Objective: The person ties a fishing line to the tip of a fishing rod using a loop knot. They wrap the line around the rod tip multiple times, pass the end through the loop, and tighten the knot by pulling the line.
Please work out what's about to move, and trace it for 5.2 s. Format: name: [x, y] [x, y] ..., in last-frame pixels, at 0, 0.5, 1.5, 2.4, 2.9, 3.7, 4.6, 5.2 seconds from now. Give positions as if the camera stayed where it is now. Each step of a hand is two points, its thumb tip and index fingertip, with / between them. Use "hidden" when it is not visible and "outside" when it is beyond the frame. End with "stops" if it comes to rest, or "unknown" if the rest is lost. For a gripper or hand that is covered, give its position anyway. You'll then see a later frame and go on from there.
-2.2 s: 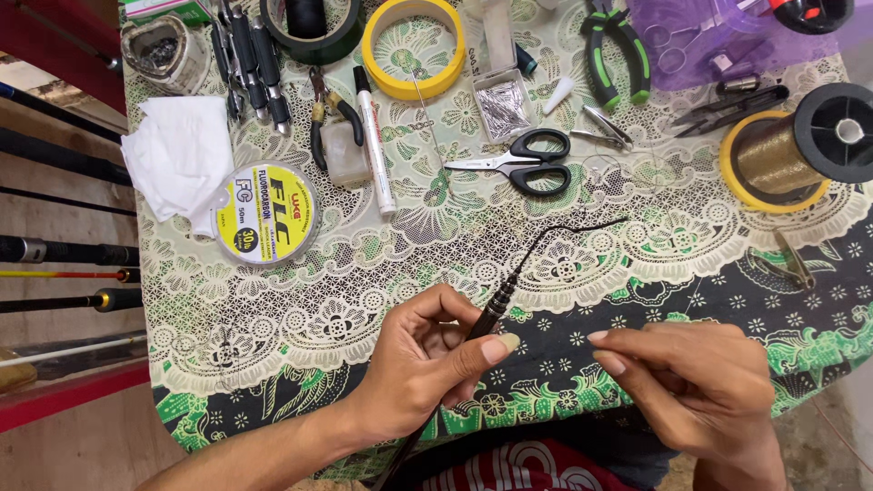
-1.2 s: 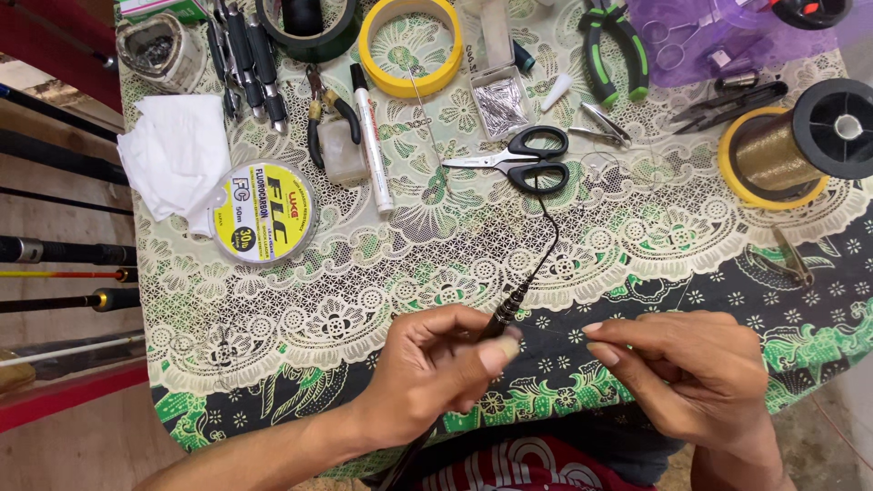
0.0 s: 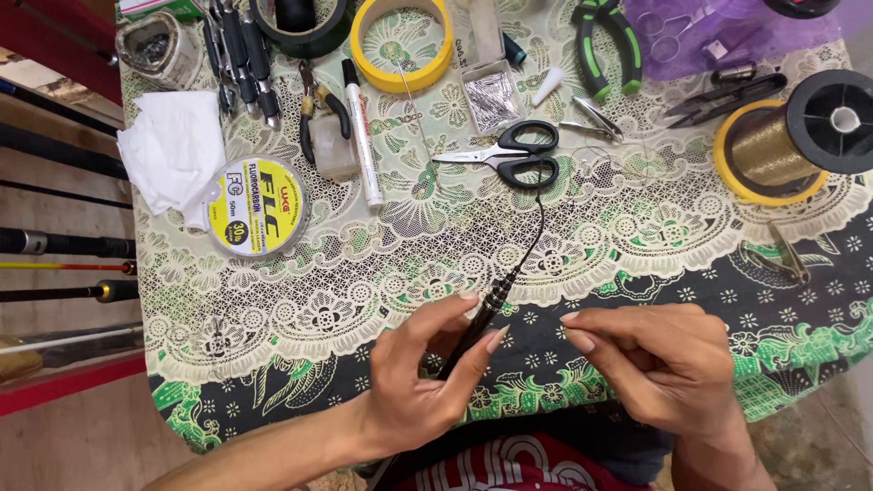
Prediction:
black telescopic fishing rod: [483, 316] [483, 319] [472, 314] [465, 310] [463, 311] [463, 310] [465, 314] [472, 322]
thin clear fishing line: [535, 310] [534, 317] [513, 306] [500, 306] [496, 310] [499, 294] [496, 295] [516, 314]
left hand: [495, 341]/[468, 301] [496, 335]/[479, 307] [481, 329]/[467, 308] [473, 326]/[458, 303] [471, 327]/[456, 305] [468, 326]/[456, 304] [472, 330]/[460, 307] [476, 346]/[464, 313]
right hand: [570, 332]/[573, 320] [574, 337]/[577, 325] [599, 313]/[583, 265] [553, 338]/[517, 304] [530, 340]/[508, 323] [520, 307]/[492, 285] [518, 298]/[517, 306] [540, 331]/[546, 276]

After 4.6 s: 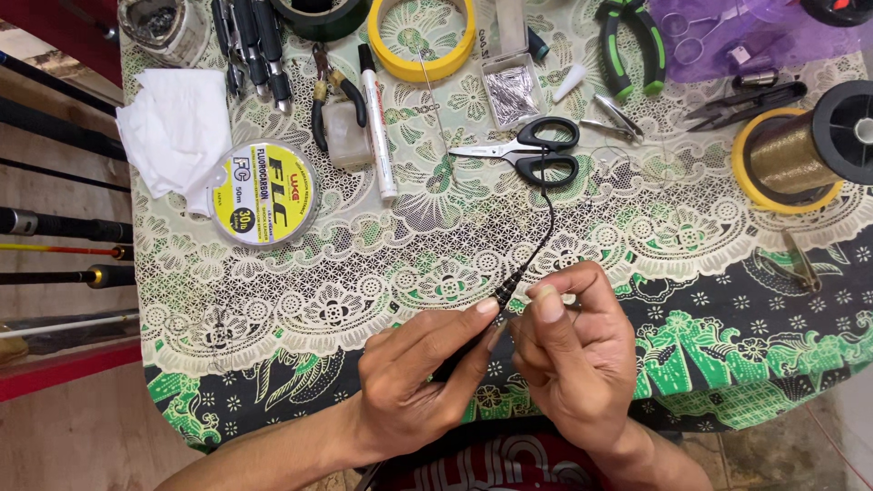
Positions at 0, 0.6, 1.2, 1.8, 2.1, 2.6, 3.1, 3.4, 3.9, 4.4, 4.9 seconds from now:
thin clear fishing line: [522, 293] [542, 314] [551, 311] [542, 303] [538, 313] [535, 313] [541, 313] [541, 313] [540, 311] [536, 312] [529, 314]
left hand: [495, 328]/[488, 305] [501, 346]/[492, 311] [497, 354]/[495, 305] [505, 358]/[473, 326] [495, 349]/[478, 335] [482, 342]/[489, 334] [491, 349]/[482, 338] [490, 352]/[496, 331] [489, 352]/[491, 327] [477, 342]/[492, 324] [497, 346]/[487, 331]
right hand: [545, 297]/[542, 306] [564, 331]/[570, 275] [591, 328]/[594, 266] [596, 327]/[572, 306] [583, 333]/[570, 322] [569, 331]/[561, 323] [583, 328]/[574, 323] [589, 329]/[584, 322] [586, 325]/[584, 321] [576, 323]/[572, 322] [567, 325]/[567, 324]

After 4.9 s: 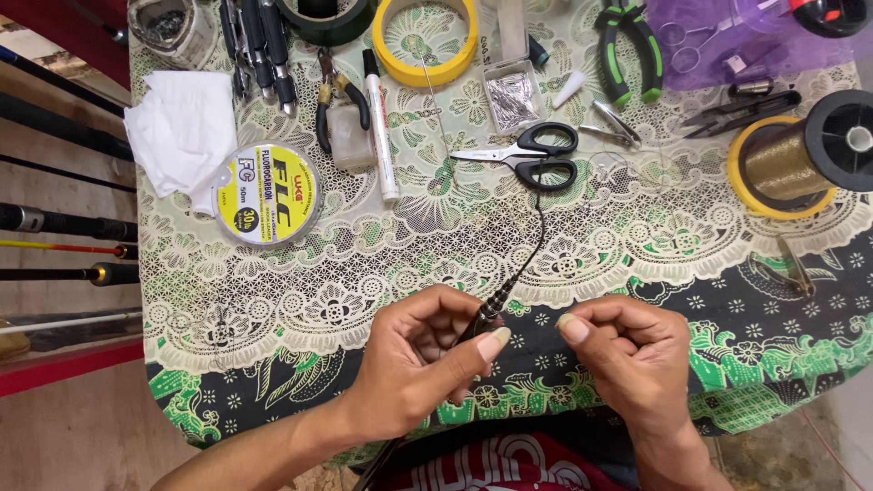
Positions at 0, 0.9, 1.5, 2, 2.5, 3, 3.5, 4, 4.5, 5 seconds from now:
black telescopic fishing rod: [482, 319] [471, 314] [469, 313] [471, 315] [466, 315] [465, 314] [461, 315] [462, 316] [461, 315] [452, 316]
gold nail clipper: [793, 269] [793, 269] [781, 266] [672, 315] [534, 331] [521, 335] [513, 338] [508, 343] [508, 341] [634, 282]
left hand: [497, 344]/[488, 330] [510, 322]/[506, 325] [506, 319]/[506, 323] [505, 322]/[500, 329] [499, 322]/[501, 322] [490, 322]/[495, 315] [489, 321]/[495, 320] [488, 322]/[493, 315] [487, 322]/[492, 311] [485, 324]/[489, 330]
right hand: [567, 326]/[566, 324] [627, 311]/[627, 277] [787, 279]/[784, 266] [672, 339]/[738, 264] [530, 367]/[580, 325] [512, 370]/[564, 335] [502, 372]/[557, 342] [503, 374]/[552, 349] [504, 372]/[552, 350] [626, 285]/[655, 237]

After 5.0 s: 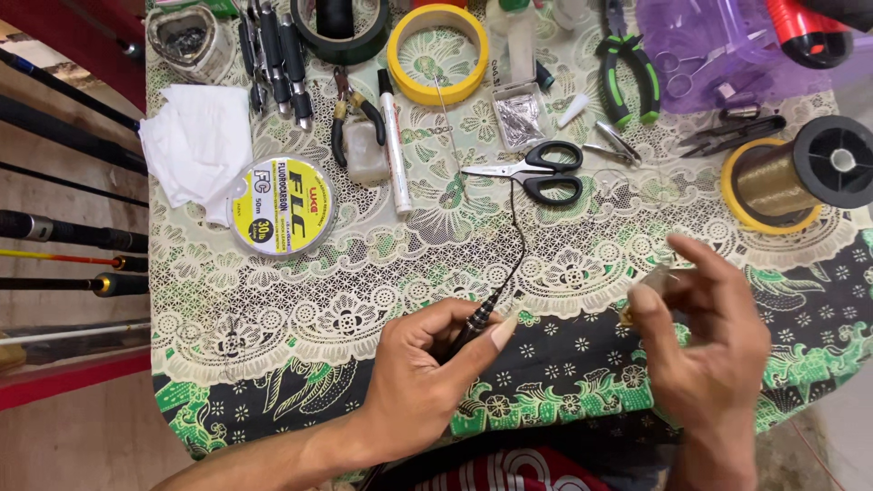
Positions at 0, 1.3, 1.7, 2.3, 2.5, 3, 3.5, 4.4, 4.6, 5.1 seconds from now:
black telescopic fishing rod: [475, 325] [467, 329] [466, 329] [469, 329] [471, 331] [470, 331] [479, 337] [493, 333] stops
gold nail clipper: [647, 292] [626, 299] stops
thin clear fishing line: hidden hidden hidden hidden hidden [518, 336] [547, 338] [558, 337] stops
left hand: [508, 332]/[510, 338] [500, 335]/[498, 336] [504, 335]/[501, 337] [505, 336]/[505, 334] [506, 337]/[503, 339] [504, 339]/[502, 339] [505, 356]/[464, 343] [510, 362]/[479, 351] [508, 359]/[491, 354] [519, 369]/[484, 347]
right hand: [638, 295]/[664, 249] [833, 417]/[815, 417] unknown

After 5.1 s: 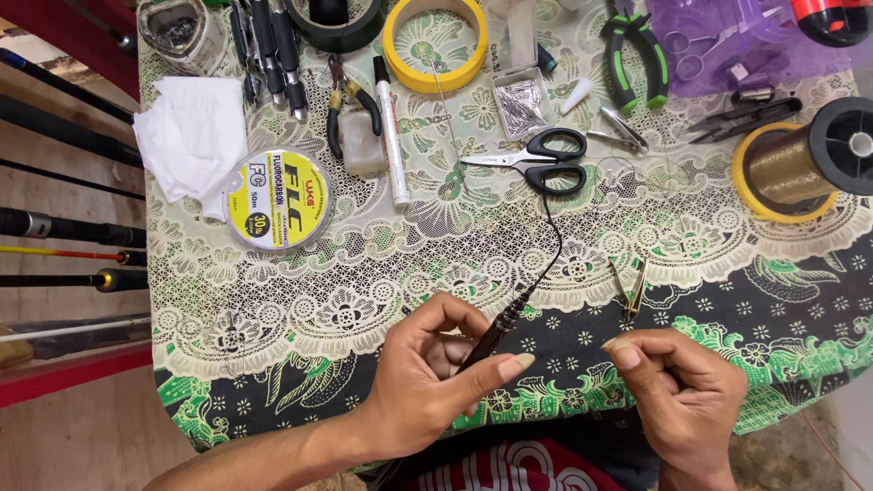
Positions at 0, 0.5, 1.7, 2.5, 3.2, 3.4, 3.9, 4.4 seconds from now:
black telescopic fishing rod: [494, 334] [502, 329] [508, 339] [502, 333] [510, 334] [507, 340] stops
left hand: [517, 366]/[481, 344] [499, 348]/[510, 354] [511, 361]/[497, 356] [516, 359]/[499, 339] [510, 356]/[506, 353] [518, 369]/[503, 344] [505, 358]/[516, 350] [519, 365]/[506, 354]
right hand: [621, 345]/[616, 345] [623, 344]/[619, 343] [613, 349]/[611, 347] [612, 362]/[611, 359] [609, 358]/[605, 358] [607, 359]/[605, 359] [598, 358]/[596, 359] [597, 355]/[595, 357]

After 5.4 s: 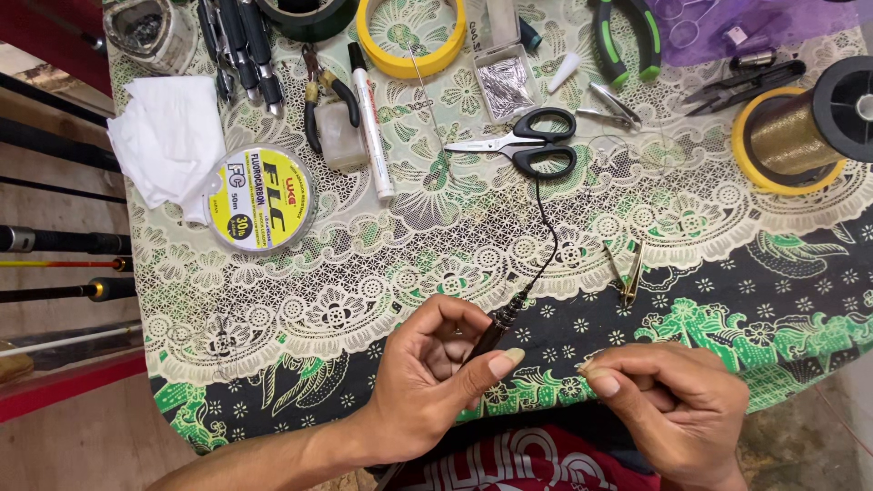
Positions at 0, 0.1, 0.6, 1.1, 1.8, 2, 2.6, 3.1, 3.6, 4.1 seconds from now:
black telescopic fishing rod: [494, 333] [494, 333] [500, 337] [499, 344] [505, 344] [499, 346] [505, 348] [507, 350] [511, 347] [507, 354]
left hand: [507, 360]/[487, 336] [507, 359]/[485, 338] [502, 360]/[494, 349] [513, 370]/[488, 350] [505, 367]/[504, 356] [517, 375]/[504, 347] [509, 377]/[503, 331] [506, 375]/[506, 328] [496, 367]/[517, 323] [524, 389]/[503, 345]
right hand: [592, 369]/[594, 373] [593, 369]/[593, 374] [586, 350]/[585, 353] [584, 351]/[581, 353] [578, 351]/[575, 354] [578, 351]/[575, 353] [573, 351]/[570, 355] [572, 347]/[570, 347] [576, 347]/[576, 347] [580, 350]/[578, 354]

